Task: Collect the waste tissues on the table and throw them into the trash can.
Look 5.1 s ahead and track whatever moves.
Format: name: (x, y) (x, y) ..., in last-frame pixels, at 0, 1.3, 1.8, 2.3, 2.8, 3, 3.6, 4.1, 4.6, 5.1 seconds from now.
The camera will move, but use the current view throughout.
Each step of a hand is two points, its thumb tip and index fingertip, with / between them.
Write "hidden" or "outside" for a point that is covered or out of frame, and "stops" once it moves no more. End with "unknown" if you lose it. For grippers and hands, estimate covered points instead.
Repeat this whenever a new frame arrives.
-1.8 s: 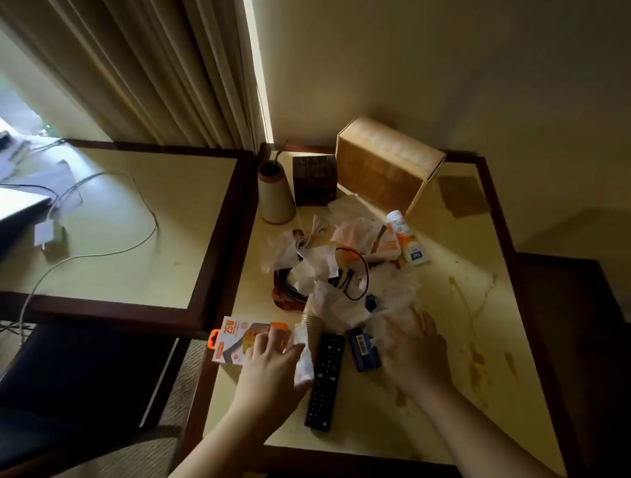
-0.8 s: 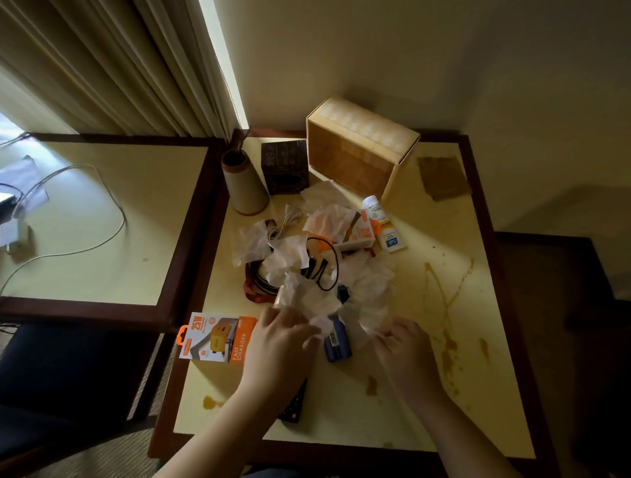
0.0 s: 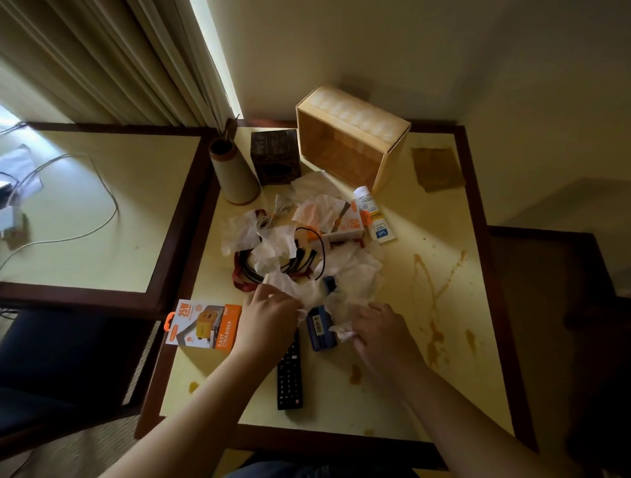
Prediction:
crumpled white tissue: hidden outside outside (133, 477) outside outside hidden hidden hidden hidden
crumpled white tissue: (294, 290) outside (121, 459) (160, 449) hidden hidden hidden hidden hidden hidden
crumpled white tissue: (344, 315) outside (133, 445) (176, 418) (112, 469) hidden hidden hidden hidden hidden
left hand: (297, 317)/(300, 311) outside outside/(132, 475) (168, 466)/(162, 448) outside/(134, 476) outside (253, 351)/(257, 341) (276, 296)/(279, 287) (271, 258)/(275, 228) (278, 249)/(275, 246)
right hand: (355, 343)/(349, 332) outside (135, 457)/(130, 451) (174, 448)/(171, 435) outside outside/(91, 475) (320, 331)/(313, 309) (359, 295)/(360, 271) (364, 293)/(360, 292) (367, 294)/(362, 290)

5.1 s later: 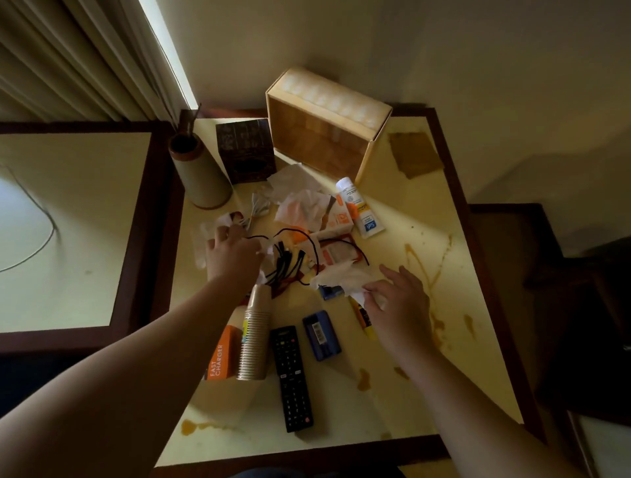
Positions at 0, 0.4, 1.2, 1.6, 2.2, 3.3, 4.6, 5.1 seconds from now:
crumpled white tissue: (346, 278) (335, 266) (318, 266) (327, 274) (268, 302) outside hidden hidden
crumpled white tissue: (264, 258) (251, 266) (259, 282) (266, 268) (178, 370) outside hidden hidden
crumpled white tissue: hidden hidden hidden hidden hidden hidden (297, 301) (300, 277)
left hand: (263, 255)/(259, 252) (241, 270)/(235, 262) (259, 283)/(256, 278) (260, 272)/(255, 278) (182, 394)/(171, 386) outside (201, 394)/(201, 376) (244, 318)/(246, 307)
right hand: (370, 294)/(363, 290) (368, 277)/(368, 270) (348, 270)/(347, 261) (362, 277)/(360, 268) (295, 290)/(295, 277) outside (329, 324)/(321, 295) (303, 301)/(304, 257)

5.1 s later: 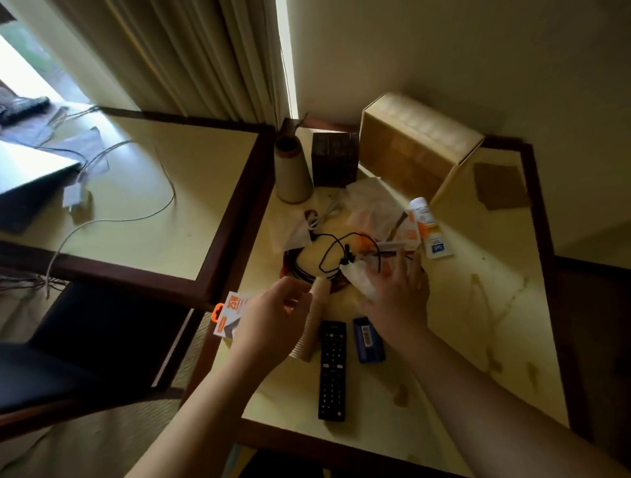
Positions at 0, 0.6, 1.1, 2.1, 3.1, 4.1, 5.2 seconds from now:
crumpled white tissue: (360, 278) (368, 297) (383, 280) (409, 289) (326, 255) (169, 440) hidden
crumpled white tissue: (290, 231) (294, 228) (284, 235) hidden (237, 328) (160, 449) hidden
crumpled white tissue: (378, 220) (378, 220) (378, 220) (377, 230) (256, 303) (177, 433) hidden
left hand: (309, 295)/(311, 287) (301, 246)/(282, 223) (277, 244)/(276, 241) (369, 242)/(370, 235) (253, 348)/(250, 334) (158, 455)/(159, 464) (193, 382)/(193, 377)
right hand: (358, 301)/(367, 261) (379, 318)/(375, 311) (395, 297)/(390, 289) (429, 290)/(416, 277) (343, 272)/(338, 252) (177, 442)/(175, 437) (249, 352)/(240, 333)

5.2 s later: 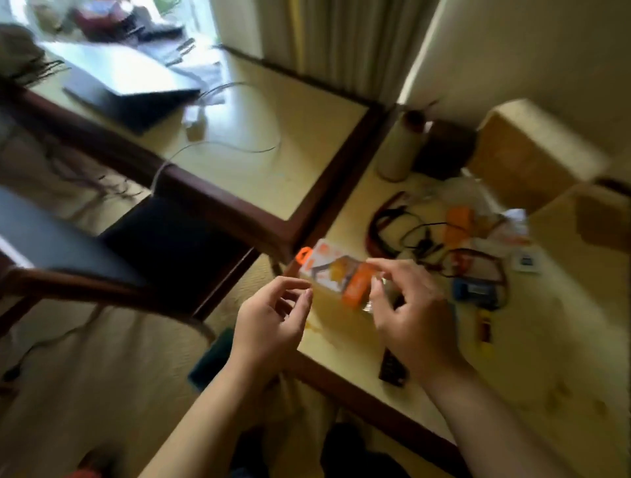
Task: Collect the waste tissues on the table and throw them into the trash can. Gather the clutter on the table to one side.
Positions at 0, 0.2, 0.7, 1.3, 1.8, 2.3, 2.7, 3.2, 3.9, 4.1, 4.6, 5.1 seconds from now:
flat white tissue: (461, 193) (461, 193) (461, 193) (461, 193) (472, 199) (470, 178) (460, 253) (352, 341) (229, 371) (235, 359) (238, 371) hidden
left hand: (311, 294)/(312, 289) (414, 279)/(414, 272) (484, 242)/(486, 235) (470, 182)/(471, 178) (460, 192)/(459, 198) (462, 177)/(463, 175) (452, 251)/(448, 251) (344, 335)/(342, 338) (218, 368)/(217, 374) (228, 367)/(225, 367) (254, 390)/(253, 396) (355, 314)/(349, 278)
right hand: (376, 281)/(372, 262) (491, 279)/(488, 260) (546, 265)/(545, 248) (504, 217)/(508, 205) (497, 208)/(497, 199) (488, 188)/(499, 172) (469, 275)/(474, 252) (422, 331)/(423, 301) (272, 372)/(268, 344) (274, 364)/(270, 338) (322, 383)/(317, 347) (415, 360)/(431, 330)

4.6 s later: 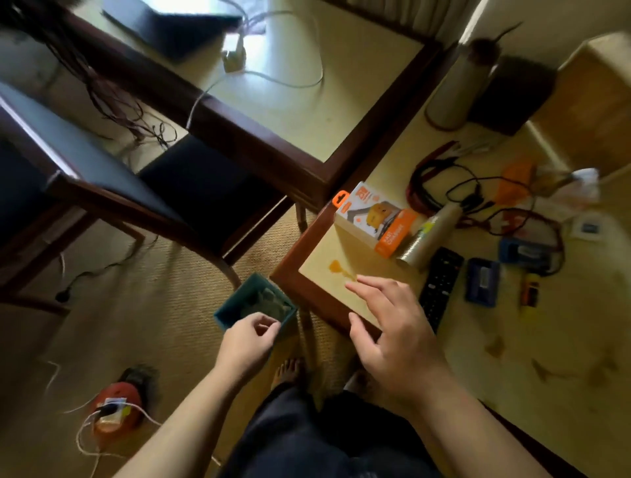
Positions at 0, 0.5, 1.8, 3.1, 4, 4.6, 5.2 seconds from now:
orange and white charger box: (376, 220) (376, 220) (444, 137) (432, 133) stops
black remote control: (440, 288) (440, 288) (515, 170) (485, 161) stops
stack of paper cups: (430, 237) (430, 237) (430, 237) (447, 203) stops
small white tissue scrap: hidden hidden hidden (512, 276) (203, 279) (243, 309) hidden
left hand: (280, 323)/(279, 329) (394, 255)/(391, 218) (445, 156)/(443, 104) (447, 226)/(447, 197) (167, 290)/(166, 288) (186, 324)/(188, 315) (231, 286)/(233, 276)
right hand: (354, 317)/(352, 281) (454, 308)/(475, 281) (502, 154)/(556, 134) (512, 280)/(511, 285) (208, 291)/(209, 286) (245, 310)/(246, 308) (244, 280)/(242, 267)

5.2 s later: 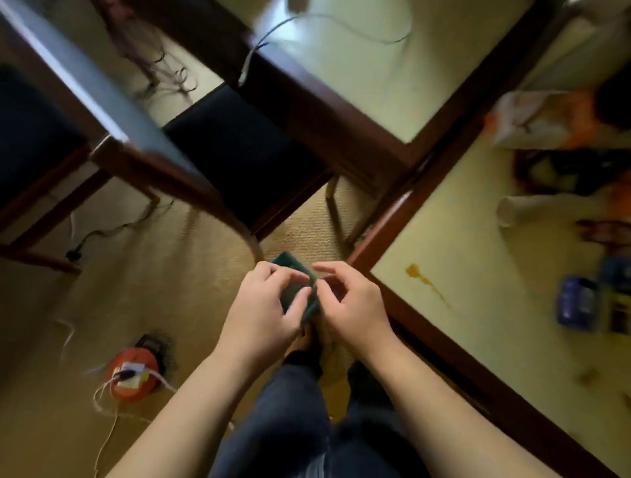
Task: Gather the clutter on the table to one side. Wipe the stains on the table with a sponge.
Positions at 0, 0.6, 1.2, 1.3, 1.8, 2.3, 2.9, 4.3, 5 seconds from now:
blue pack with barcode: (578, 303) (579, 301) outside outside outside stops
brown sponge pad: outside outside outside outside outside outside outside outside (499, 267)
left hand: (309, 291)/(308, 278) (561, 280)/(561, 237) (554, 213)/(567, 188) (555, 210)/(571, 185) (568, 232)/(576, 199) (574, 233)/(579, 204) outside (604, 324)/(604, 287) (414, 315)/(413, 279)
right hand: (319, 283)/(315, 266) (588, 317)/(619, 301) outside outside outside outside outside outside (473, 273)/(476, 245)

